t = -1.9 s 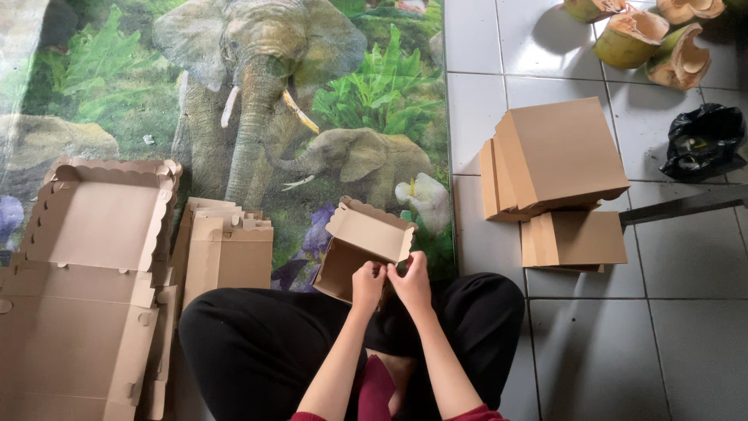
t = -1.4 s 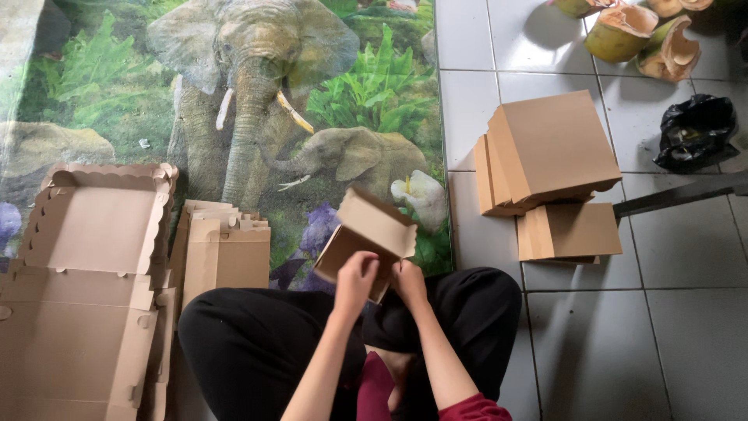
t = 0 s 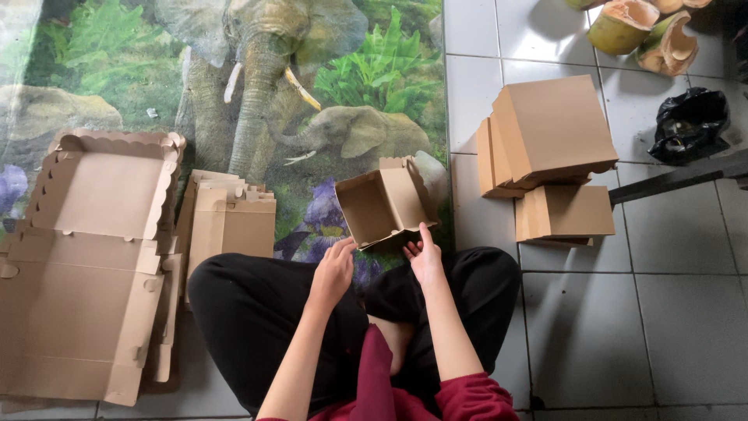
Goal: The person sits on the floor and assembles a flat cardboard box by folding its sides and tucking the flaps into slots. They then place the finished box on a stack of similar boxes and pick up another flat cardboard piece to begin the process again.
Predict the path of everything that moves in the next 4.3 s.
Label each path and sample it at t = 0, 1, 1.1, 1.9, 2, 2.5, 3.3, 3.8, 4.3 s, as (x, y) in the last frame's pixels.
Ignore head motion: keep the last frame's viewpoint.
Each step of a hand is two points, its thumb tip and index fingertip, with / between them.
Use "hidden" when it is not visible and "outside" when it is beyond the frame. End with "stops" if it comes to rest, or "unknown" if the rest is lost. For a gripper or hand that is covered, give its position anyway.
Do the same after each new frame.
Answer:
small brown cardboard box with scalloped lid: (386, 205) (366, 209) (366, 209) (366, 209) (367, 210) (331, 204) (334, 224) (343, 219) (360, 220)
left hand: (350, 257)/(357, 246) (342, 257)/(351, 249) (337, 253)/(346, 245) (351, 235)/(350, 236) (352, 237)/(351, 239) (336, 238)/(337, 239) (295, 238)/(300, 228) (307, 228)/(303, 203) (338, 245)/(318, 245)
right hand: (420, 223)/(421, 238) (403, 244)/(397, 230) (408, 245)/(396, 234) (381, 276)/(370, 271) (377, 274)/(368, 269) (365, 263)/(365, 251) (380, 270)/(374, 256) (374, 267)/(369, 259) (369, 258)/(376, 246)

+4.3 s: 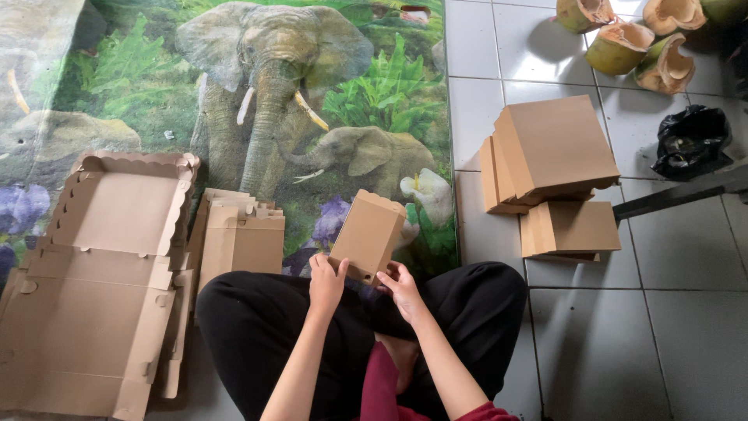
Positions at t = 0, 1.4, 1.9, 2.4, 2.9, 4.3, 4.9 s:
left hand: (346, 260)/(327, 261) (369, 279)/(366, 279) (374, 280)/(370, 281) (374, 277)/(369, 278) (376, 279)/(370, 275) (378, 294)/(379, 253) (359, 288)/(362, 248)
right hand: (377, 273)/(384, 261) (377, 277)/(382, 274) (379, 280)/(380, 274) (377, 277)/(379, 273) (377, 278)/(380, 274) (381, 278)/(381, 280) (370, 290)/(364, 286)

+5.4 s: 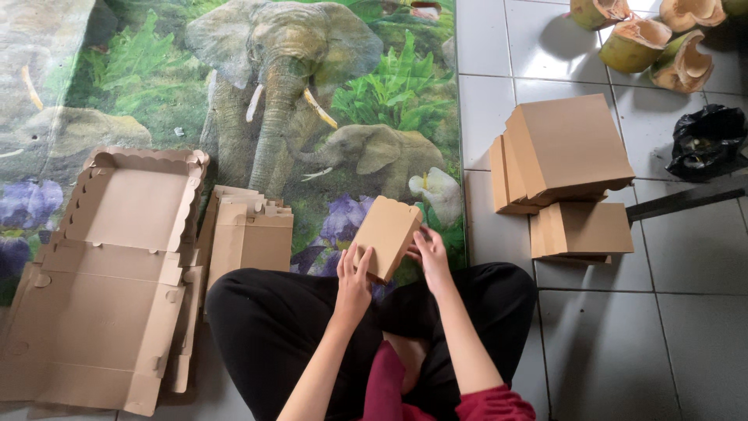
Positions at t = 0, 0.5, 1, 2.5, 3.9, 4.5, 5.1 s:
small brown cardboard box with scalloped lid: (385, 237) (391, 241) (386, 241) (355, 230) (362, 234) (362, 233) (367, 231)
left hand: (365, 282)/(369, 251) (359, 271)/(329, 248) (362, 281)/(354, 261) (359, 268)/(361, 267) (372, 274)/(370, 274) (374, 273)/(369, 269) (361, 266)/(364, 266)
right hand: (414, 231)/(420, 226) (412, 246)/(441, 239) (411, 249)/(431, 240) (367, 267)/(369, 269) (378, 273)/(380, 274) (377, 275)/(377, 274) (376, 277)/(367, 273)

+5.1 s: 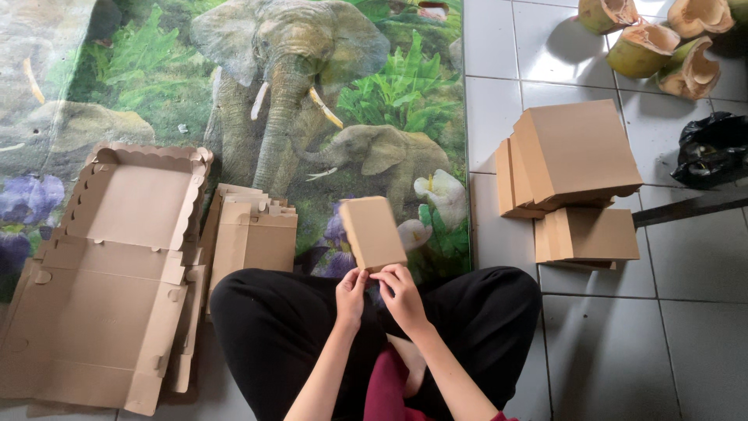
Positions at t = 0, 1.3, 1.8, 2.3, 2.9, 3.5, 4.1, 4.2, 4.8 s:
small brown cardboard box with scalloped lid: (373, 234) (386, 242) (387, 242) (388, 240) (392, 244) (381, 245) stops
left hand: (366, 269)/(369, 268) (370, 269)/(366, 277) (367, 270)/(360, 278) (368, 270)/(362, 277) (367, 270)/(366, 271) (384, 279)/(358, 263) (392, 281)/(386, 258) (394, 284)/(387, 259) (385, 270)/(365, 247)
right hand: (382, 280)/(372, 277) (381, 288)/(372, 262) (384, 287)/(373, 261) (385, 288)/(374, 261) (383, 289)/(379, 257) (392, 288)/(404, 252) (401, 297)/(407, 259) (397, 298)/(404, 261) (388, 279)/(402, 255)

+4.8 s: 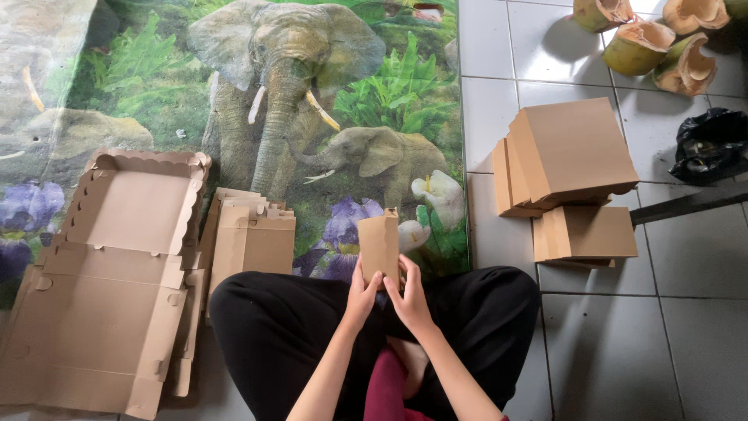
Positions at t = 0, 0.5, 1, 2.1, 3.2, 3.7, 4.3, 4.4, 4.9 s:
small brown cardboard box with scalloped lid: (380, 249) (381, 242) (386, 257) (390, 258) (387, 256) (386, 239) (408, 236) (406, 235) (407, 213)
left hand: (383, 271)/(363, 248) (358, 265)/(352, 253) (364, 263)/(361, 254) (373, 270)/(365, 259) (362, 268)/(359, 256) (367, 271)/(343, 248) (408, 267)/(392, 235) (413, 268)/(403, 228) (395, 225)/(402, 212)
right hand: (386, 279)/(400, 255) (399, 279)/(395, 247) (401, 296)/(395, 258) (378, 290)/(378, 259) (364, 277)/(355, 265) (361, 273)/(346, 265) (409, 264)/(402, 236) (413, 260)/(404, 231) (425, 220)/(438, 213)

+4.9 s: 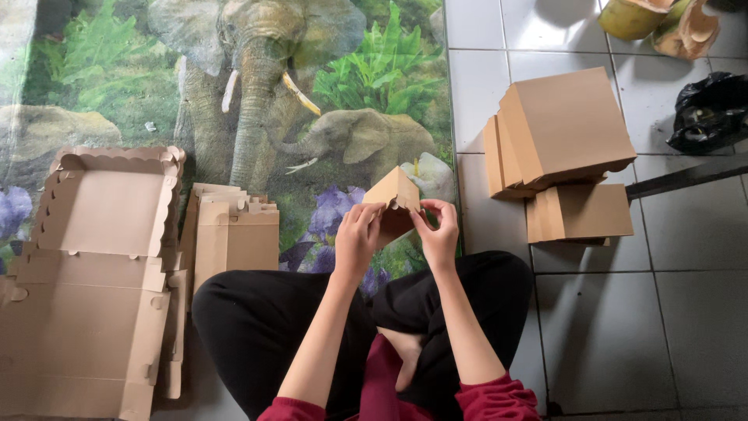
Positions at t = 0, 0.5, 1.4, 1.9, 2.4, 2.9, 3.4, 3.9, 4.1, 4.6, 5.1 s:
small brown cardboard box with scalloped lid: (392, 206) (389, 205) (386, 206) (387, 208) (390, 242) (398, 242) (401, 235) (377, 222) stops
left hand: (379, 220)/(386, 206) (384, 217)/(385, 208) (384, 221)/(384, 219) (384, 224)/(380, 221) (390, 283)/(394, 282) (386, 288)/(388, 284) (387, 254)/(386, 254) (385, 240)/(382, 239) stops
right hand: (411, 212)/(424, 204) (399, 213)/(410, 208) (395, 215)/(397, 216) (393, 221)/(393, 219) (407, 280)/(408, 280) (400, 279)/(398, 278) (404, 248)/(400, 249) (400, 235)/(398, 233) stops

